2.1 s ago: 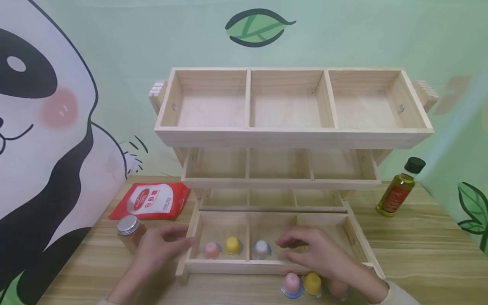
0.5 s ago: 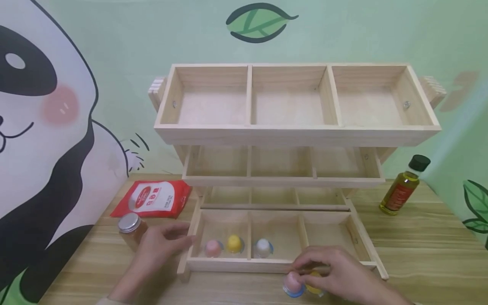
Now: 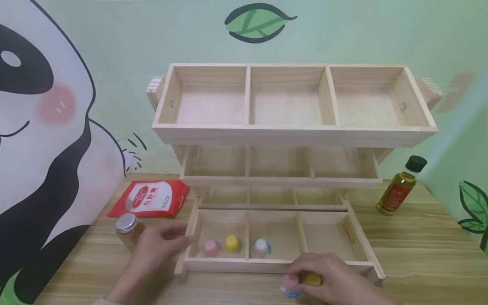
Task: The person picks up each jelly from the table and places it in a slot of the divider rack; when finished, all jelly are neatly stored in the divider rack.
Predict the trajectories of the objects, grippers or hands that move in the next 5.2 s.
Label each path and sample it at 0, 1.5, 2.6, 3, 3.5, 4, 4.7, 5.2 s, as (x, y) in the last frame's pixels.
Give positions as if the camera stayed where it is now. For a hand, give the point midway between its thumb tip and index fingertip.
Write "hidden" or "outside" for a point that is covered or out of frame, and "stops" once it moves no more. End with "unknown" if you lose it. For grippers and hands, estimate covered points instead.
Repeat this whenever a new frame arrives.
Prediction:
pink jelly cup with blue rim: (291, 285) (286, 296) (278, 265) (276, 254) (282, 249) stops
right hand: (281, 275) (276, 289) (273, 252) (271, 242) (276, 238) stops

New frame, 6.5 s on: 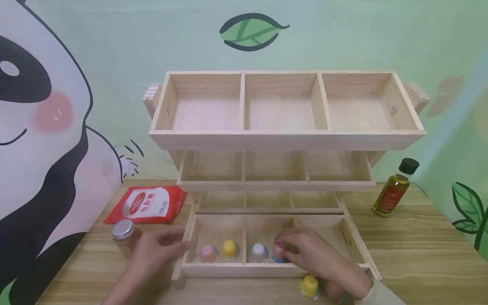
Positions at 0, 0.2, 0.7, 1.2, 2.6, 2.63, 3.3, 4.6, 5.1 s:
yellow jelly cup: (309, 286) (309, 286) (309, 286) (309, 286) (309, 289) (309, 289) (307, 294) (302, 260) (305, 248)
right hand: (271, 243) (271, 243) (279, 245) (292, 256) (300, 280) (300, 281) (297, 284) (296, 250) (298, 238)

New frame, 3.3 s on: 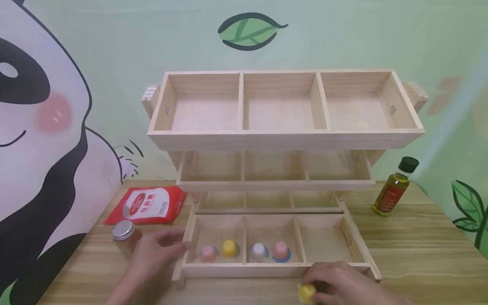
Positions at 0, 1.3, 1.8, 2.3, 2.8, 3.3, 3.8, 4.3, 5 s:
yellow jelly cup: (307, 293) (302, 259) (305, 247) (309, 242) (312, 242) (314, 243) (315, 245) stops
right hand: (297, 283) (296, 249) (298, 238) (303, 233) (304, 233) (305, 232) (306, 235) stops

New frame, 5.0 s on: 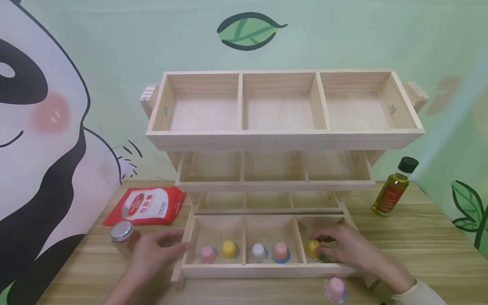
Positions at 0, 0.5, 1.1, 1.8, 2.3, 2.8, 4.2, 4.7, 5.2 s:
right hand: (304, 239) (303, 239) (307, 236) (318, 250) (326, 261) (329, 271) (321, 284) (319, 283) (315, 275)

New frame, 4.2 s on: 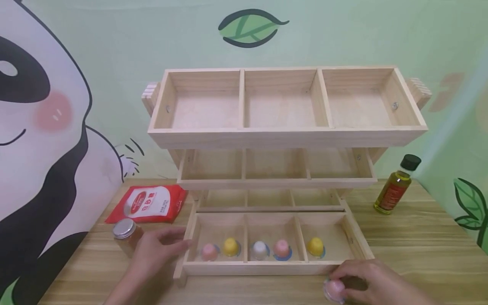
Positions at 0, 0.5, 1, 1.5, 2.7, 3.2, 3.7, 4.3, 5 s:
pink jelly cup: (335, 289) (333, 290) (327, 286) (328, 267) (328, 241) (332, 240) stops
right hand: (323, 281) (321, 280) (317, 273) (319, 254) (319, 230) (321, 228) (322, 229) stops

